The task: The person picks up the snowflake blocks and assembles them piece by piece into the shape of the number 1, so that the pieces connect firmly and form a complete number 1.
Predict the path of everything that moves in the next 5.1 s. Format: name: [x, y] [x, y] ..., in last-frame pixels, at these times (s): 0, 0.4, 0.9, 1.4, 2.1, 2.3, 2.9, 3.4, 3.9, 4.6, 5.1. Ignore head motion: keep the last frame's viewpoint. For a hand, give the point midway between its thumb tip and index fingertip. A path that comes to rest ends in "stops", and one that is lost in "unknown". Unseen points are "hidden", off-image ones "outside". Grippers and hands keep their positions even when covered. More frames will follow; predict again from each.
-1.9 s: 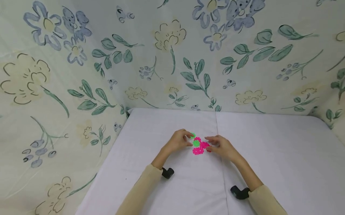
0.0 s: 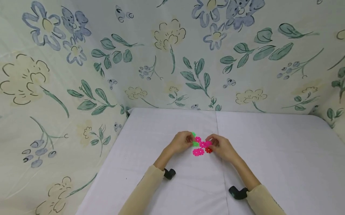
green snowflake block: [196, 144] [195, 143] [195, 141] [195, 141] [195, 143] [195, 142] [192, 142] [189, 143] [188, 144] [188, 147] [188, 146]
pink snowflake block: [208, 144] [207, 142] [203, 141] [201, 142] [200, 144] [200, 143] [198, 144] [195, 142] [193, 143] [193, 147] [194, 147]
red snowflake block: [209, 150] [209, 150] [209, 150] [209, 150] [209, 150] [209, 150] [209, 150] [209, 150] [209, 150] [209, 151] [202, 146]
right hand: [211, 144] [210, 142] [208, 140] [205, 141] [204, 143] [203, 142] [203, 143] [212, 144] [211, 150] [211, 152] [206, 148]

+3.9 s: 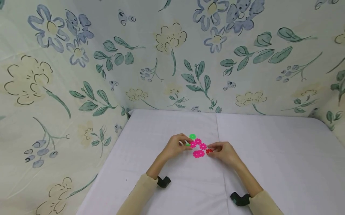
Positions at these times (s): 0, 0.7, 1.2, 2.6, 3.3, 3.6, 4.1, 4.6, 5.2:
green snowflake block: [188, 145] [188, 148] [188, 148] [189, 145] [187, 146] [187, 145] [183, 144] [176, 142] [178, 146]
pink snowflake block: [194, 145] [194, 148] [194, 148] [195, 147] [193, 147] [193, 146] [189, 145] [183, 143] [184, 147]
red snowflake block: [209, 151] [210, 153] [203, 148] [200, 145] [198, 146] [199, 146] [195, 146] [188, 144] [189, 149]
left hand: [195, 146] [196, 150] [196, 150] [197, 148] [201, 147] [202, 147] [198, 147] [190, 145] [192, 149]
right hand: [211, 151] [211, 154] [206, 149] [204, 145] [204, 147] [203, 147] [202, 146] [206, 150] [200, 153]

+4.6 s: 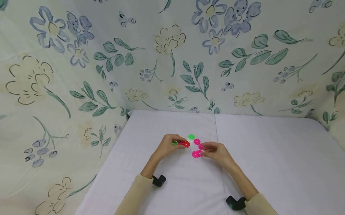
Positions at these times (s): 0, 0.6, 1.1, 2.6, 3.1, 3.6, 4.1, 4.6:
green snowflake block: [175, 142] [177, 146] [178, 147] hidden [181, 153] stops
pink snowflake block: [182, 143] [183, 147] [184, 148] stops
pink snowflake block: [195, 154] [196, 154] [198, 154] [198, 144] stops
left hand: [189, 145] [191, 149] [192, 150] [195, 148] stops
right hand: [205, 150] [199, 153] [201, 155] [203, 145] [201, 146] stops

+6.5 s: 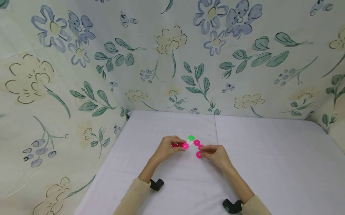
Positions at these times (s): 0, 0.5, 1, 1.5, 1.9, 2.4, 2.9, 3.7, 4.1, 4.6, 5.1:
pink snowflake block: [199, 155] [199, 155] [200, 154] [201, 158] [196, 154] [194, 148] [193, 147] [194, 148] stops
right hand: [203, 152] [200, 155] [203, 156] [203, 160] [199, 155] [198, 149] stops

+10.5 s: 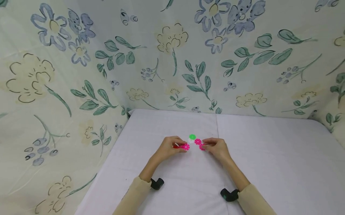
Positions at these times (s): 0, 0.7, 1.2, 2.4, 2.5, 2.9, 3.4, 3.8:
pink snowflake block: [202, 147] [203, 148] [201, 146] [195, 149] [195, 149] [194, 147] stops
right hand: [206, 145] [205, 148] [205, 146] [198, 148] [198, 149] [198, 146] stops

